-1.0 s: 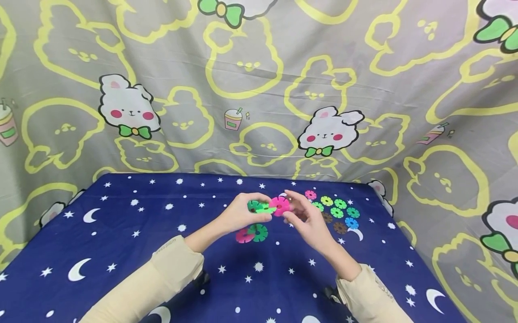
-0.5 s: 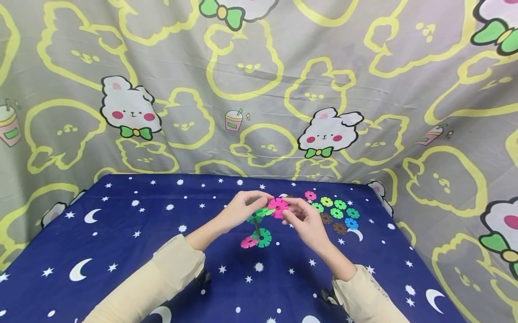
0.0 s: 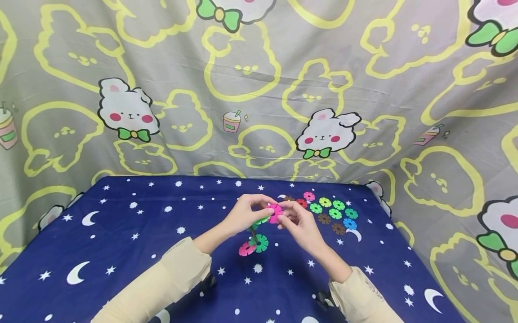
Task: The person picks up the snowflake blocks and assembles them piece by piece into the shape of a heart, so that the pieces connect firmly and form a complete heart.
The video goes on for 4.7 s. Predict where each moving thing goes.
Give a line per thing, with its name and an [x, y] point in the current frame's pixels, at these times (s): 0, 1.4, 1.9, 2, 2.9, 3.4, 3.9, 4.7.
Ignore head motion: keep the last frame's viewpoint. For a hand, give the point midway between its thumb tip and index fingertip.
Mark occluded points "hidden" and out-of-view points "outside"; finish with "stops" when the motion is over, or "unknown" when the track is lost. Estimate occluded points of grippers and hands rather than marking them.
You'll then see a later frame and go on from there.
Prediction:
multicolored snowflake block chain: [256, 224] [247, 222] [247, 222] [247, 222] [255, 223] [255, 221] [256, 221] [261, 215]
brown snowflake block: [338, 229] [337, 227] [327, 223] [322, 221] [284, 210] [281, 209] [281, 209] [272, 213]
left hand: [275, 209] [265, 206] [262, 202] [263, 202] [270, 208] [268, 205] [269, 202] [276, 215]
right hand: [279, 213] [339, 235] [332, 226] [326, 222] [287, 206] [285, 209] [285, 205] [279, 212]

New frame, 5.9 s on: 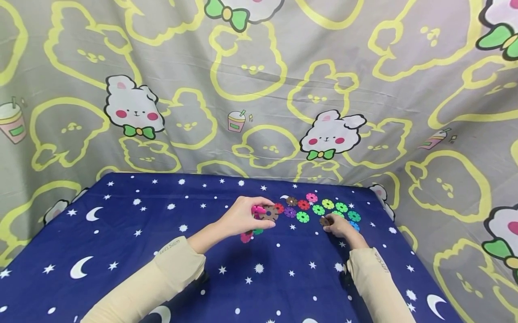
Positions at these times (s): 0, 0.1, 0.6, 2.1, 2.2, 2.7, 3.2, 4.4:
multicolored snowflake block chain: [260, 213] [260, 212] [261, 213] [263, 210] [262, 210] [256, 223] [255, 223] [245, 223]
brown snowflake block: [270, 213] [270, 212] [271, 213] [271, 208] [271, 207] [267, 215] [264, 215] [256, 214]
brown snowflake block: [325, 222] [325, 223] [309, 211] [282, 209] [281, 209] [278, 209] [275, 210] [268, 209]
left hand: [275, 217] [276, 217] [275, 216] [277, 214] [276, 212] [277, 206] [275, 200] [266, 206]
right hand: [328, 225] [328, 228] [312, 211] [287, 212] [286, 210] [284, 210] [282, 212] [358, 230]

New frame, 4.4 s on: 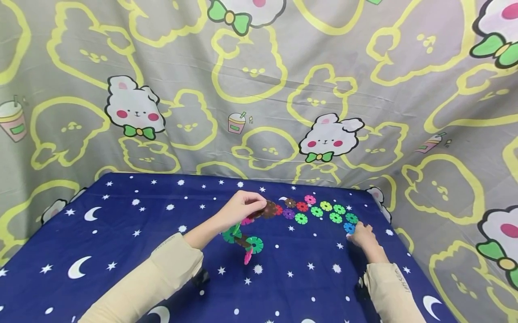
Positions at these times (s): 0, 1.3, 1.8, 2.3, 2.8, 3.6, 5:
multicolored snowflake block chain: [246, 223] [245, 223] [247, 223] [250, 234] [250, 232] [252, 231] [240, 236]
brown snowflake block: [270, 209] [269, 211] [271, 210] [274, 211] [272, 209] [268, 209] [259, 212]
blue snowflake block: [350, 228] [336, 228] [298, 209] [287, 207] [285, 208] [282, 210] [272, 211]
left hand: [266, 207] [267, 209] [270, 211] [273, 214] [272, 213] [274, 207] [273, 216]
right hand: [356, 231] [342, 232] [298, 207] [288, 204] [286, 209] [287, 209] [304, 219]

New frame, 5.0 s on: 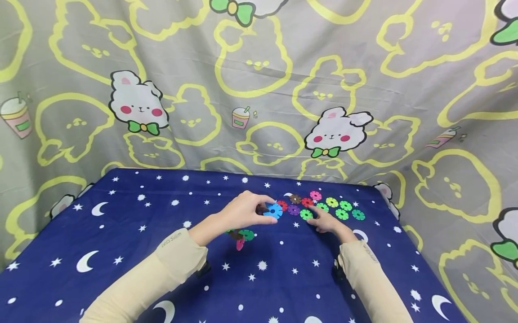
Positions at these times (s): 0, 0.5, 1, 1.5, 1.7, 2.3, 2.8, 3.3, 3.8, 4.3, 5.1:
blue snowflake block: [274, 211] [273, 211] [273, 211] [275, 212] [275, 213] [276, 213] [273, 215] [271, 214] [265, 212] stops
light green snowflake block: [306, 214] [305, 218] [291, 206] [288, 209] [287, 210] [285, 210] [286, 215] [284, 208] [278, 206] stops
left hand: [277, 214] [276, 215] [276, 213] [279, 215] [279, 216] [279, 217] [280, 219] [281, 206] [275, 203] stops
right hand: [309, 216] [309, 218] [296, 205] [293, 209] [292, 211] [289, 213] [291, 217] [290, 208] [295, 215] [293, 212] [297, 206]

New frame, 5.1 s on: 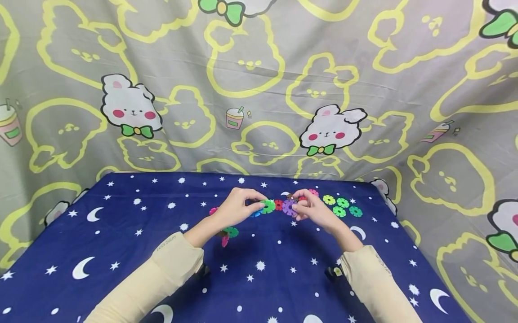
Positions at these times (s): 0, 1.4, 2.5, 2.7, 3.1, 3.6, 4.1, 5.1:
multicolored snowflake block chain: [231, 231] [264, 211] [259, 200] [262, 186] [272, 177] [274, 184] [270, 192] [251, 235]
brown snowflake block: hidden hidden hidden [260, 188] [274, 178] [277, 183] [270, 190] [251, 241]
brown snowflake block: hidden hidden [254, 199] [269, 185] [283, 180] [284, 186] [277, 195] [259, 245]
blue snowflake block: [257, 213] [265, 212] [268, 199] [281, 189] [294, 185] [294, 190] [289, 199] [262, 256]
light green snowflake block: [268, 206] [274, 205] [281, 199] [294, 190] [306, 186] [305, 194] [296, 206] [269, 262]
purple snowflake block: [289, 207] [283, 206] [292, 203] [303, 195] [317, 192] [317, 197] [306, 209] [274, 273]
left hand: [268, 204] [275, 206] [260, 188] [244, 179] [241, 191] [252, 198] [259, 202] [267, 209]
right hand: [293, 205] [285, 204] [290, 204] [305, 195] [320, 190] [322, 195] [308, 206] [280, 223]

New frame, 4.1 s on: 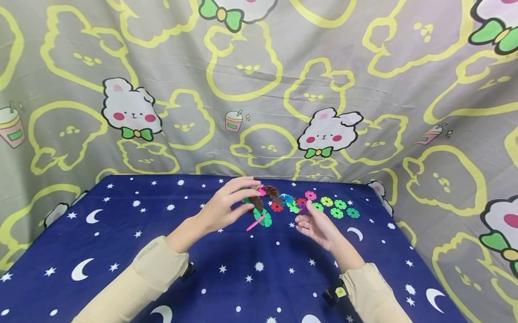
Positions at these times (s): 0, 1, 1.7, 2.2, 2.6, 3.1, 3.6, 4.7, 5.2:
multicolored snowflake block chain: [269, 193] [250, 235] [241, 242] [237, 241] [232, 237] stops
brown snowflake block: [269, 190] [250, 240] [241, 248] [238, 246] [233, 241] stops
brown snowflake block: [275, 196] [257, 244] [249, 252] [245, 248] [241, 243] stops
blue snowflake block: [287, 199] [261, 256] [252, 263] [249, 261] [243, 255] stops
light green snowflake block: [294, 206] [268, 261] [260, 268] [257, 264] [251, 257] stops
purple snowflake block: [303, 209] [273, 272] [266, 281] [263, 275] [257, 267] stops
red snowflake block: [277, 207] [277, 207] [277, 207] [277, 207] [277, 207] [277, 207] [272, 210] [274, 185] [263, 195]
left hand: [258, 202] [265, 209] [273, 212] [268, 208] [262, 206] [262, 208] [261, 209] [265, 209] [265, 212]
right hand: [306, 207] [278, 223] [269, 226] [275, 214] [288, 207] [280, 207] [278, 214] [278, 188] [272, 193]

